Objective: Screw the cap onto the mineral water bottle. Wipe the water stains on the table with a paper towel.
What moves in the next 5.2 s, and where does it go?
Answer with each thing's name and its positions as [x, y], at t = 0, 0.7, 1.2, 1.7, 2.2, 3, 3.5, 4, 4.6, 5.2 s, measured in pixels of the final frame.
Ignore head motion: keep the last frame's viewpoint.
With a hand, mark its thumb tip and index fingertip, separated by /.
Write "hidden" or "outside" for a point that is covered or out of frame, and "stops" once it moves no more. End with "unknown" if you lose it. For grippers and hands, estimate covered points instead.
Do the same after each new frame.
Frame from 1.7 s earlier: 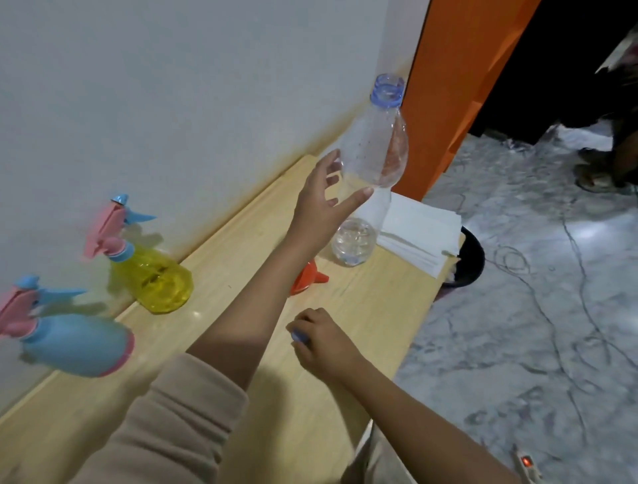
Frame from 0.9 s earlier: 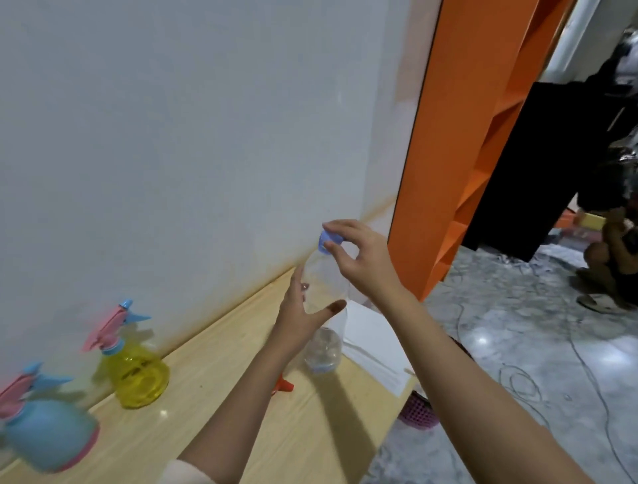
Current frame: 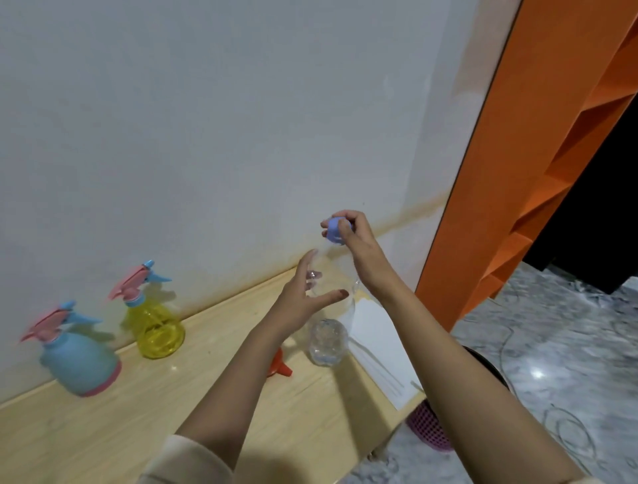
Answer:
clear plastic water bottle: [332, 292] [329, 292] [332, 292] [333, 294] [305, 282] [234, 241] [235, 240] [239, 246] stops
blue bottle cap: [337, 230] [330, 230] [336, 231] [335, 232] [289, 217] [230, 193] [230, 190] [221, 188] stops
red plastic funnel: [278, 365] [278, 365] [278, 365] [278, 365] [271, 360] [223, 318] [220, 313] stops
left hand: [345, 290]/[318, 248] [340, 290]/[311, 249] [352, 294]/[310, 253] [312, 347]/[296, 303] [266, 357]/[276, 333] [228, 317]/[213, 305] [227, 316]/[207, 302] [224, 393]/[198, 385] [262, 435]/[234, 432] [263, 438]/[235, 435]
right hand: [334, 222]/[329, 220] [330, 222]/[318, 216] [316, 232]/[335, 226] [324, 292]/[348, 249] [288, 297]/[308, 266] [216, 258]/[242, 235] [224, 271]/[247, 237] [320, 305]/[319, 295] [365, 342]/[366, 340] [358, 336]/[361, 335]

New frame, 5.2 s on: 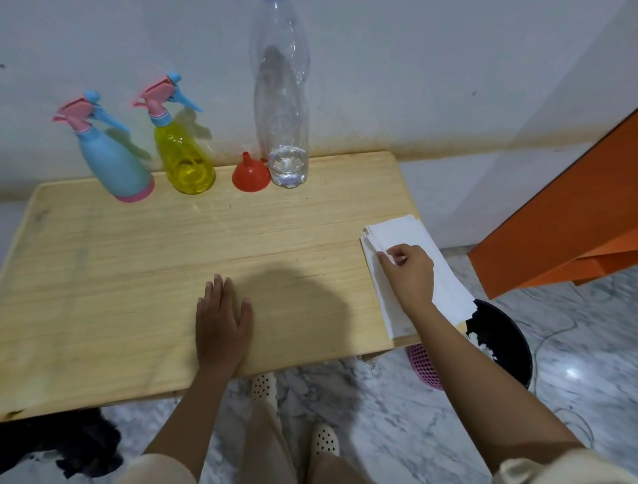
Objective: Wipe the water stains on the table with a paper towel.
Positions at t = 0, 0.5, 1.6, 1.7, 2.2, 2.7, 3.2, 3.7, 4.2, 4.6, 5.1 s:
white paper towel: [417, 264] [415, 257] [269, 254] [268, 253] [248, 221] [247, 213] [195, 222] [141, 232] [99, 222] [65, 230] [51, 258]
left hand: [247, 300]/[229, 286] [248, 299]/[230, 283] [182, 290]/[171, 274] [182, 290]/[171, 272] [180, 286]/[167, 268] [180, 285]/[165, 271] [147, 299]/[110, 295] [45, 342]/outside [43, 335]/outside [44, 335]/outside [52, 336]/[2, 360]
right hand: [382, 251]/[388, 252] [400, 245]/[394, 248] [240, 259]/[268, 231] [240, 254]/[271, 229] [220, 225]/[242, 196] [221, 218]/[252, 198] [174, 243]/[193, 211] [132, 249]/[150, 215] [83, 248]/[103, 213] [57, 261]/[58, 227] [47, 294]/[40, 263]

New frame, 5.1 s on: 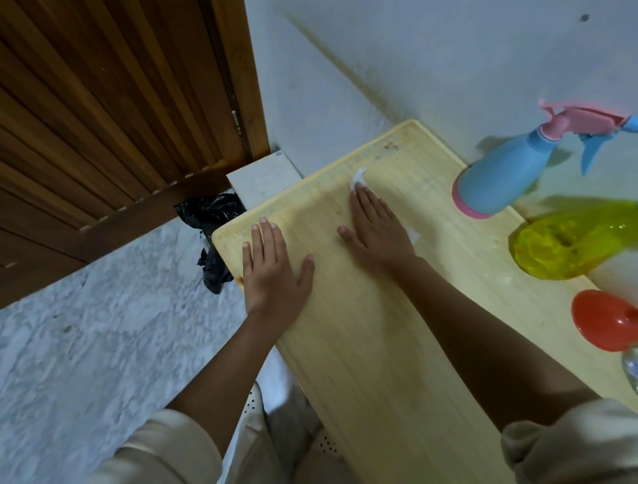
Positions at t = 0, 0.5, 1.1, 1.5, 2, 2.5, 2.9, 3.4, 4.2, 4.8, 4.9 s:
white paper towel: [377, 207] [365, 226] [360, 272] [402, 307] outside [445, 433] [332, 301] outside [390, 468] [371, 464] [369, 472]
left hand: [308, 255]/[271, 229] [307, 254]/[269, 221] [299, 260]/[270, 226] [323, 278]/[313, 237] [328, 280]/[322, 240] [276, 268]/[290, 230] [259, 250]/[260, 218] [292, 292]/[293, 254] [284, 308]/[294, 257] [272, 333]/[278, 298] [274, 351]/[283, 317]
right hand: [342, 226]/[356, 188] [330, 252]/[341, 207] [328, 300]/[329, 258] [364, 331]/[372, 285] [501, 453]/[545, 444] [420, 381]/[465, 409] [274, 301]/[317, 285] outside/[443, 483] [357, 462]/[426, 443] [363, 469]/[389, 450] outside/[379, 462]

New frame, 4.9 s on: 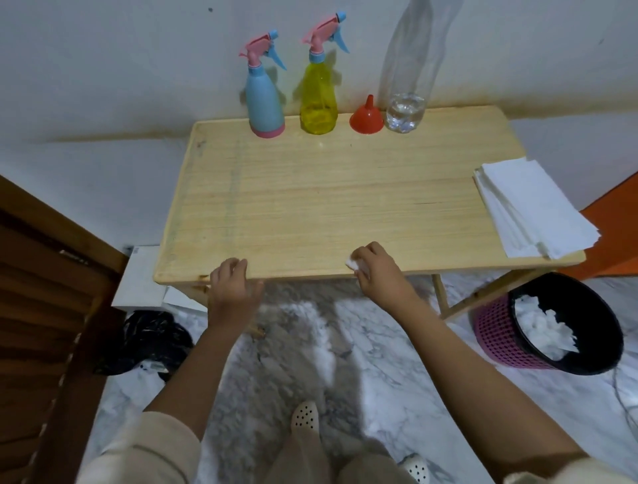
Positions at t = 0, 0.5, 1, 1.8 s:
white paper towel: [355, 264] [526, 333] outside hidden
left hand: [260, 281]/[247, 268] [427, 335]/[430, 330] outside outside
right hand: [361, 268]/[354, 257] [520, 333]/[526, 335] outside outside

